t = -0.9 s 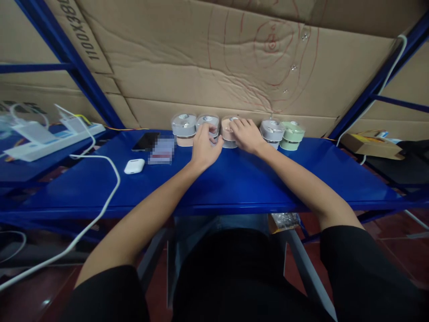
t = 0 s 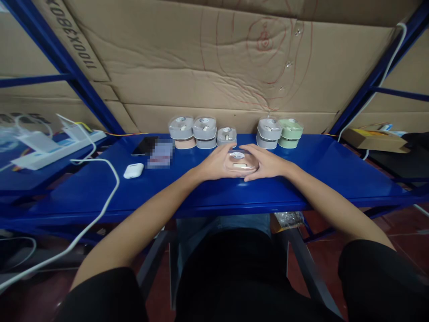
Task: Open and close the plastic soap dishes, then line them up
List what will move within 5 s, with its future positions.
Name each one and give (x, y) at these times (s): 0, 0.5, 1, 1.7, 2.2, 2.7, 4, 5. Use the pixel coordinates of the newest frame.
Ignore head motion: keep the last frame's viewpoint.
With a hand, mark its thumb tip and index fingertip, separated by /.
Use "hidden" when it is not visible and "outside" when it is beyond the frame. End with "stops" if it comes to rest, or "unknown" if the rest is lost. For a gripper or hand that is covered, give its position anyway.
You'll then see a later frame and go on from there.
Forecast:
peach soap dish tray: (241, 165) (245, 166) (233, 148) (245, 164) (246, 166) (244, 165) (248, 160) (247, 139)
clear soap dish lid: (241, 159) (265, 143) (265, 149) (263, 145) (260, 144) (259, 144) (248, 155) (247, 134)
left hand: (241, 176)/(239, 145) (242, 178)/(244, 165) (232, 154)/(228, 158) (241, 177)/(236, 163) (239, 180)/(243, 161) (239, 179)/(242, 160) (234, 163)/(233, 152) (234, 154)/(235, 134)
right hand: (243, 181)/(236, 149) (260, 148)/(261, 142) (259, 155)/(261, 148) (259, 152)/(261, 142) (255, 155)/(254, 139) (254, 156)/(253, 140) (247, 174)/(245, 149) (246, 158)/(246, 153)

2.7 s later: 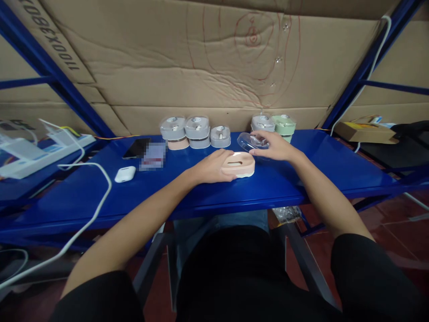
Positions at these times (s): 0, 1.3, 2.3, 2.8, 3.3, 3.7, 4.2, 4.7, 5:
peach soap dish tray: (238, 164) (242, 158) (241, 137) stops
clear soap dish lid: (253, 141) (243, 153) (241, 132) stops
grey soap dish tray: (220, 138) (220, 138) (222, 138) (220, 154) (235, 166) (236, 165) (215, 151) (237, 166) (237, 169)
clear soap dish lid: (220, 131) (220, 131) (221, 131) (220, 149) (235, 160) (253, 144) (256, 150) (261, 133) (253, 135)
white soap dish base: hidden hidden hidden hidden (241, 178) (238, 178) (234, 170) (234, 170) (240, 182)
left hand: (234, 178)/(237, 158) (229, 162)/(228, 150) (228, 153)/(229, 133) (230, 163)/(217, 145) (235, 179)/(231, 146) (229, 175)/(233, 169) (215, 157)/(210, 156) (235, 178)/(232, 169) (233, 184)/(233, 161)
right hand: (248, 154)/(247, 137) (242, 172)/(240, 147) (241, 157)/(240, 151) (239, 155)/(239, 150) (235, 178)/(228, 146) (246, 152)/(249, 144) (251, 161)/(253, 147) (251, 142)/(259, 129) (245, 146)/(251, 129)

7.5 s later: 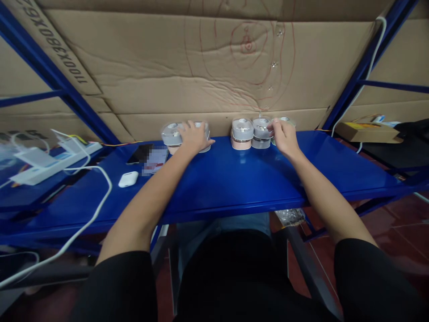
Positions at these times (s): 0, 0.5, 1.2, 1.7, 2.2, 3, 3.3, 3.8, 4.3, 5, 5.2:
grey soap dish tray: (200, 132) (213, 144) (231, 172) (232, 167) (211, 156) (234, 175) (232, 173) (231, 172) (217, 155) (221, 142) (221, 142)
clear soap dish lid: (200, 126) (213, 137) (239, 152) (258, 147) (259, 154) (247, 149) (231, 166) (230, 166) (216, 149) (221, 136) (221, 136)
left hand: (215, 140)/(204, 124) (216, 154)/(215, 137) (231, 186)/(228, 151) (227, 176)/(230, 171) (214, 163)/(207, 163) (231, 191)/(234, 164) (233, 190)/(222, 148) (231, 189)/(226, 155) (222, 166)/(205, 151) (215, 150)/(210, 134) (213, 157)/(207, 144)
right hand: (274, 115)/(265, 131) (267, 121)/(262, 133) (240, 167)/(235, 147) (252, 158)/(257, 151) (258, 166)/(257, 152) (245, 165)/(242, 141) (235, 184)/(223, 156) (233, 183)/(221, 158) (255, 135)/(248, 143) (250, 139)/(253, 150) (250, 139)/(253, 150)

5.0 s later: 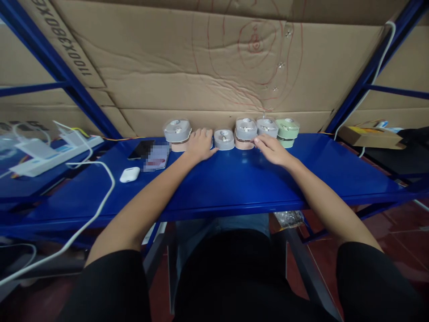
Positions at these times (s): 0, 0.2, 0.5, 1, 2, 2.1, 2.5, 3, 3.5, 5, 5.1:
grey soap dish tray: (205, 141) (204, 146) (209, 166) (234, 172) (209, 159) (222, 163) (236, 176) (238, 178) (230, 174) (203, 142) (203, 142)
clear soap dish lid: (203, 139) (203, 140) (209, 160) (242, 151) (256, 155) (256, 154) (254, 151) (246, 151) (231, 167) (203, 136) (203, 136)
left hand: (216, 148)/(212, 133) (214, 155)/(209, 142) (217, 176)/(208, 156) (230, 186)/(231, 154) (209, 172)/(206, 167) (218, 177)/(216, 170) (231, 189)/(235, 171) (230, 193)/(236, 167) (234, 191)/(221, 153) (202, 126)/(182, 115) (200, 127)/(177, 119)
right hand: (253, 140)/(255, 150) (253, 140)/(255, 150) (240, 162)/(236, 147) (239, 167)/(237, 143) (252, 167)/(251, 150) (252, 165)/(252, 150) (248, 163)/(250, 146) (241, 167)/(239, 142) (228, 190)/(220, 162) (238, 158)/(232, 156) (239, 157)/(232, 156)

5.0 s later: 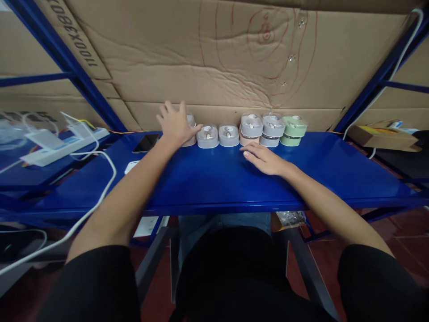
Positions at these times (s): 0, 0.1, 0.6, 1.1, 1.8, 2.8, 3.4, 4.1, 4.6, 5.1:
grey soap dish tray: (189, 124) (186, 125) (222, 143) (240, 169) (215, 150) (237, 169) (235, 170) (230, 128) stops
clear soap dish lid: (188, 118) (186, 119) (222, 137) (241, 160) (258, 151) (239, 163) (235, 164) (230, 118) stops
white soap dish base: hidden hidden hidden (245, 180) (239, 172) (241, 182) (243, 182) hidden hidden hidden
left hand: (207, 121)/(187, 109) (205, 122)/(182, 113) (218, 155)/(218, 132) (236, 183)/(235, 146) (216, 158)/(211, 156) (236, 187)/(232, 149) (234, 186)/(233, 154) (240, 121)/(222, 117) (199, 126)/(182, 121) (201, 142)/(181, 132)
right hand: (243, 155)/(236, 153) (243, 155)/(236, 153) (242, 157)/(240, 137) (242, 175)/(235, 145) (255, 161)/(254, 144) (244, 178)/(234, 151) (237, 184)/(226, 155) (266, 128)/(256, 130) (266, 129)/(254, 131) (265, 129)/(254, 133)

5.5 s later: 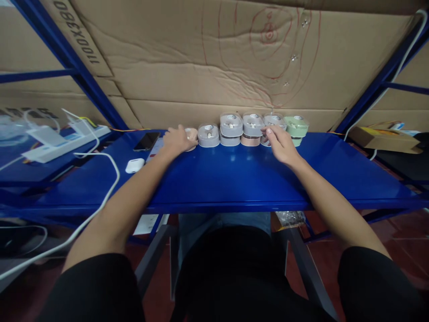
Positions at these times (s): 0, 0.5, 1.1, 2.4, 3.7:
peach soap dish tray: (190, 140) (208, 154) (237, 177) stops
clear soap dish lid: (190, 134) (219, 140) (259, 149) (258, 154) (237, 171)
right hand: (266, 129)/(256, 134) (242, 177)/(235, 146) (253, 163)/(253, 141) (255, 166)/(252, 147) (238, 192)/(223, 163)

